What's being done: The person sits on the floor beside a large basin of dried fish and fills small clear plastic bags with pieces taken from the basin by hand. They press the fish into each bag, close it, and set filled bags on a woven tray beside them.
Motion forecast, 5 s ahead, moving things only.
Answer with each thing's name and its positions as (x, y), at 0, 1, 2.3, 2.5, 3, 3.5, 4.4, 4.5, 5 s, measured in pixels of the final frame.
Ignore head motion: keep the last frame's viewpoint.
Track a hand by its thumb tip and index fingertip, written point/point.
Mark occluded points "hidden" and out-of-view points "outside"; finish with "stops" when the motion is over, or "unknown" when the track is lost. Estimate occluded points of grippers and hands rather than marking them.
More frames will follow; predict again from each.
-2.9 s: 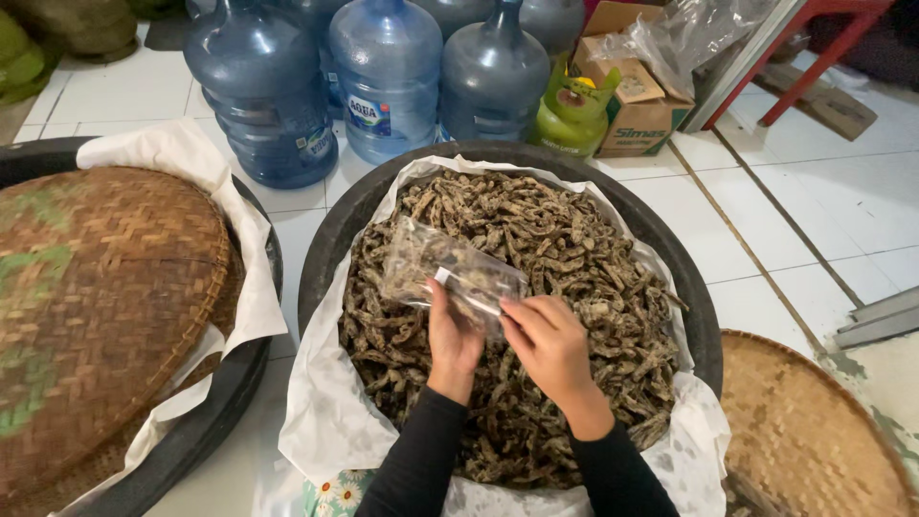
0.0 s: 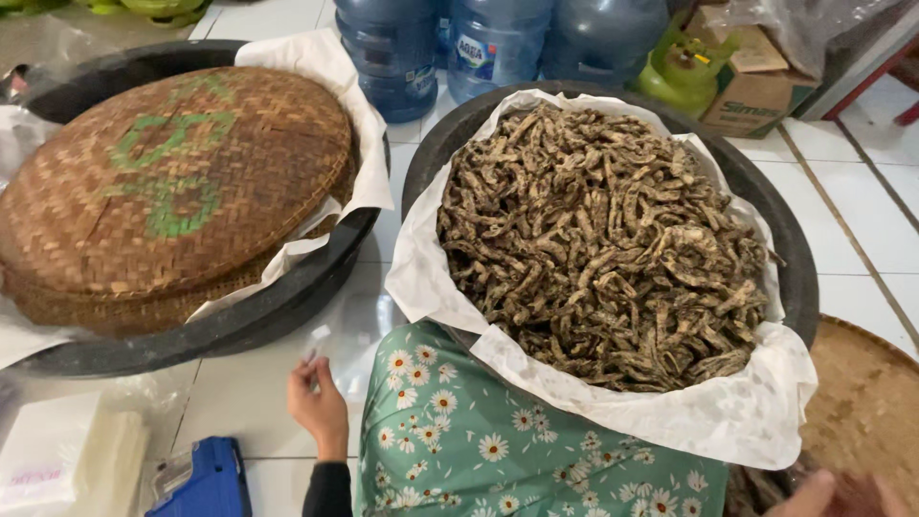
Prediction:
small clear plastic bag: (330, 342) (665, 216) (594, 186) (616, 205) (529, 164) (528, 165) (558, 175) (572, 174) (580, 163)
small handful of dried fish: hidden hidden hidden hidden hidden (556, 260) (761, 164) (741, 154) (635, 106)
left hand: (327, 353)/(323, 359) (618, 190)/(601, 200) (599, 195)/(587, 146) (631, 204)/(601, 146) (467, 147)/(468, 139) (461, 151)/(468, 147) (492, 172)/(503, 174) (498, 172)/(519, 175) (502, 182)/(554, 163)
right hand: (830, 459)/(869, 464) (746, 186)/(769, 168) (607, 231)/(628, 178) (599, 229)/(613, 177) (681, 245)/(667, 220) (567, 312)/(543, 272) (702, 186)/(714, 165) (700, 183)/(707, 160) (621, 121)/(622, 103)

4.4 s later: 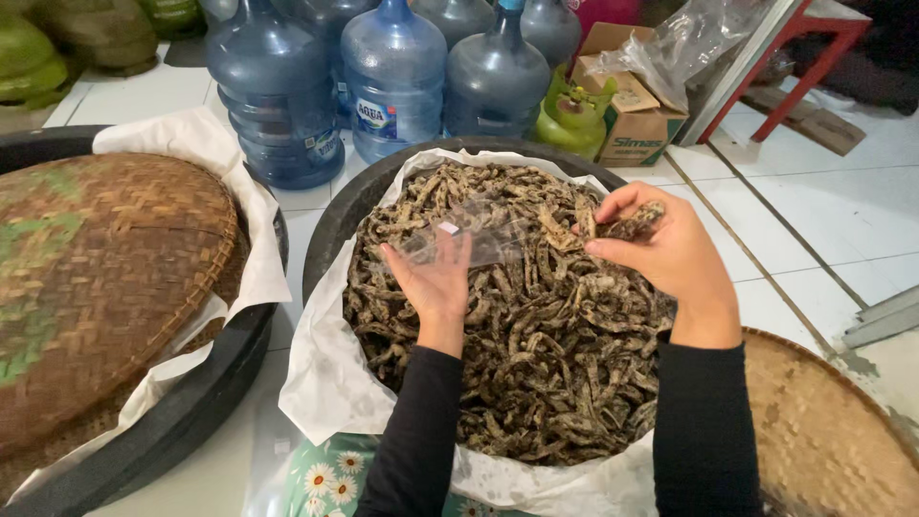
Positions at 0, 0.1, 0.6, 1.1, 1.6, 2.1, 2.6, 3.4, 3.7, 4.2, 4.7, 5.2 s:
small clear plastic bag: (457, 240) (470, 237) (471, 230) (428, 222) (431, 226) (437, 226) (454, 228) (467, 222) (458, 225) (473, 230) (494, 236) (498, 231)
small handful of dried fish: (632, 223) (612, 215) (507, 177) hidden hidden hidden hidden hidden hidden hidden hidden hidden
large handful of dried fish: hidden hidden hidden hidden hidden (482, 294) (593, 186) (519, 155) (523, 207) (579, 204) (544, 217) (546, 197)
left hand: (383, 249)/(404, 243) (390, 248)/(420, 242) (398, 256)/(451, 228) (349, 259)/(377, 220) (355, 256)/(387, 219) (363, 257)/(395, 223) (381, 254)/(410, 224) (390, 252)/(429, 224) (385, 255)/(423, 226) (394, 250)/(440, 225) (425, 246)/(466, 231) (421, 249)/(465, 231)
right hand: (584, 248)/(591, 227) (581, 246)/(583, 224) (496, 193)/(494, 174) (476, 358)/(449, 292) (462, 331)/(449, 306) (491, 328)/(477, 313) (593, 217)/(594, 182) (528, 190)/(541, 157) (524, 230)/(526, 199) (574, 223)/(559, 195) (547, 234)/(521, 196) (543, 194)/(546, 176)

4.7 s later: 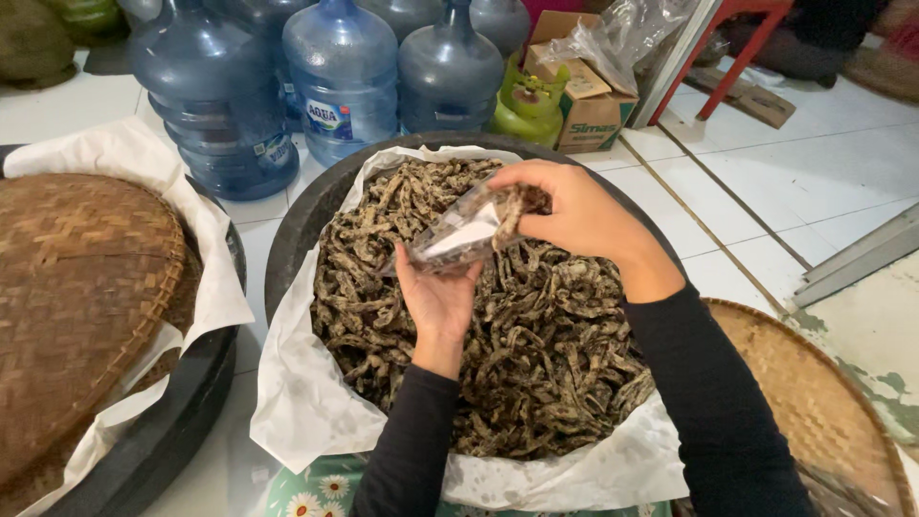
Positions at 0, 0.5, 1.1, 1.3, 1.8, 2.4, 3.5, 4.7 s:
small clear plastic bag: (464, 233) (468, 227) (459, 240) (456, 250) (466, 248) (460, 247) (446, 245) (423, 240)
large handful of dried fish: (514, 210) (513, 189) hidden hidden hidden hidden hidden hidden
left hand: (394, 248)/(434, 229) (389, 252)/(433, 230) (373, 252)/(412, 219) (379, 251)/(385, 216) (384, 243)/(389, 208) (393, 236)/(407, 210) (367, 249)/(394, 220) (362, 250)/(381, 230)
right hand: (518, 227)/(489, 190) (511, 186)/(512, 168) (521, 247)/(495, 249) (513, 265)/(498, 257) (506, 259)/(495, 244) (495, 274)/(471, 252) (526, 268)/(526, 257) (546, 227)/(562, 209)

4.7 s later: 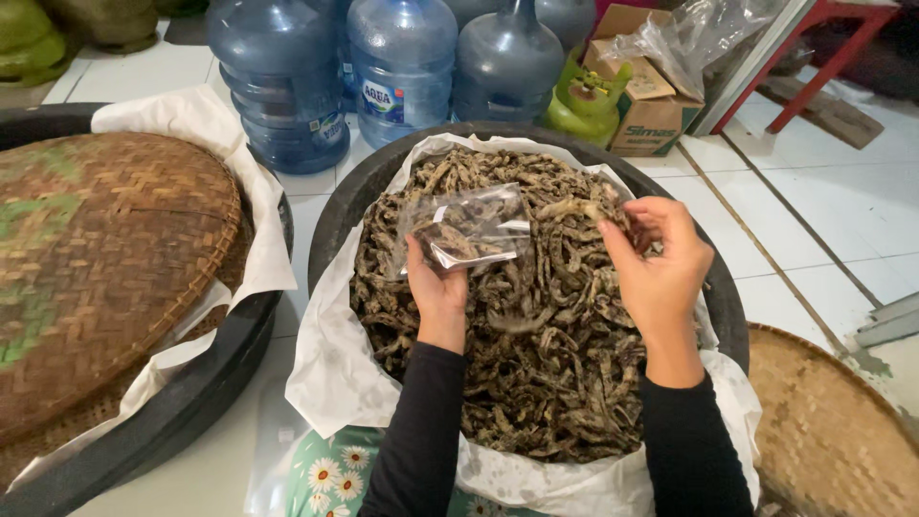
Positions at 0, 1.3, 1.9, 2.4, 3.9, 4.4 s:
small clear plastic bag: (464, 230) (488, 232) (422, 222) (465, 226) stops
piece of dried fish: hidden hidden hidden hidden (542, 220) (499, 229)
left hand: (404, 233)/(424, 215) (437, 237)/(459, 216) (370, 239)/(385, 213) (411, 234)/(433, 213) (400, 233)/(422, 210) (428, 228)/(452, 208)
right hand: (594, 229)/(613, 211) (531, 220)/(525, 193) (510, 326)/(505, 292) (543, 224)/(552, 207) (539, 226)/(549, 206) (505, 237)/(507, 217)

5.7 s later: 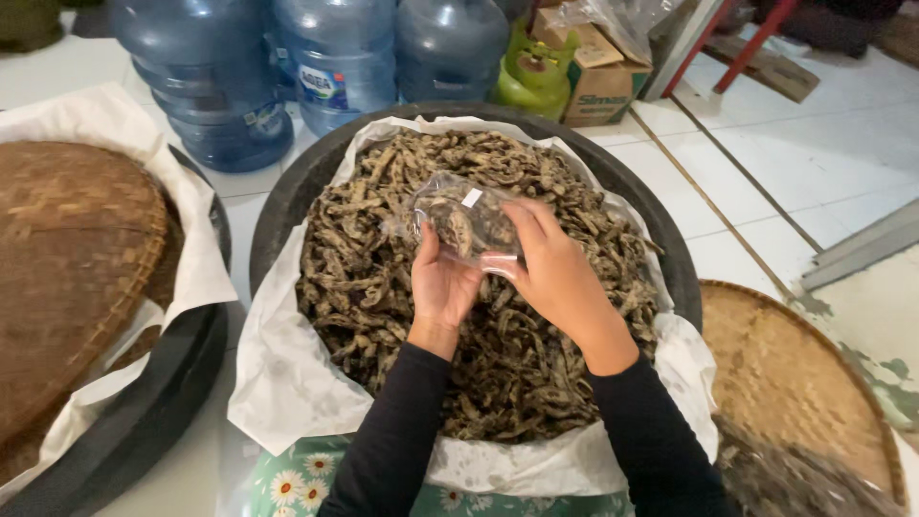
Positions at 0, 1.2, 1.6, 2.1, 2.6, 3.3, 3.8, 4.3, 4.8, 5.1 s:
small clear plastic bag: (462, 223) (824, 507) (796, 475) hidden hidden hidden hidden hidden hidden hidden
tangled clump of dried fish: hidden hidden hidden hidden hidden (482, 220) (462, 215) (482, 236) (488, 238) (491, 232)
left hand: (426, 224)/(458, 207) (549, 301)/(553, 283) (496, 262)/(490, 245) (509, 228)/(506, 213) (486, 230)/(480, 218) (478, 231)/(449, 199) (461, 229)/(447, 183) (481, 256)/(478, 211) stops
right hand: (490, 265)/(500, 208) (835, 463)/(856, 435) (870, 459)/(881, 450) (545, 263)/(562, 227) (545, 227)/(547, 213) (519, 227)/(516, 204) (508, 262)/(497, 221) (500, 260)/(492, 231) (492, 251)/(488, 226) (497, 243)/(499, 221)

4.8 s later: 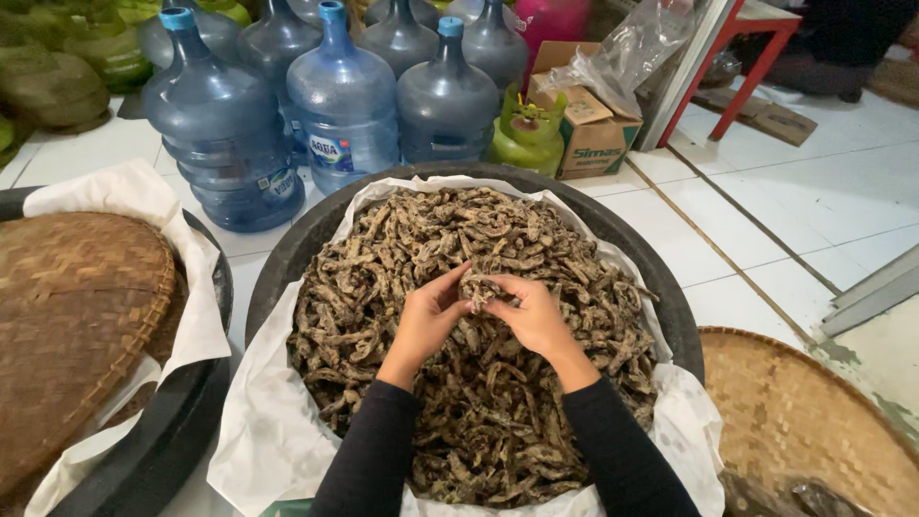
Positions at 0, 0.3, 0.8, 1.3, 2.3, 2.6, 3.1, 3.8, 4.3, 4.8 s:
tangled clump of dried fish: (480, 289) (483, 284) (485, 284) (452, 264) (453, 265) (466, 268) (481, 272) (475, 267) (474, 271) (489, 280)
left hand: (473, 305)/(470, 262) (476, 301)/(465, 262) (480, 302)/(466, 262) (440, 275)/(424, 252) (456, 279)/(451, 264) (470, 288)/(459, 265) (461, 287)/(457, 262) (470, 287)/(466, 263) (472, 286)/(467, 263) (475, 292)/(474, 270)
right hand: (485, 302)/(480, 278) (490, 294)/(490, 272) (490, 297)/(488, 274) (504, 288)/(506, 251) (492, 281)/(485, 264) (483, 290)/(485, 260) (501, 285)/(497, 260) (488, 293)/(491, 272) stops

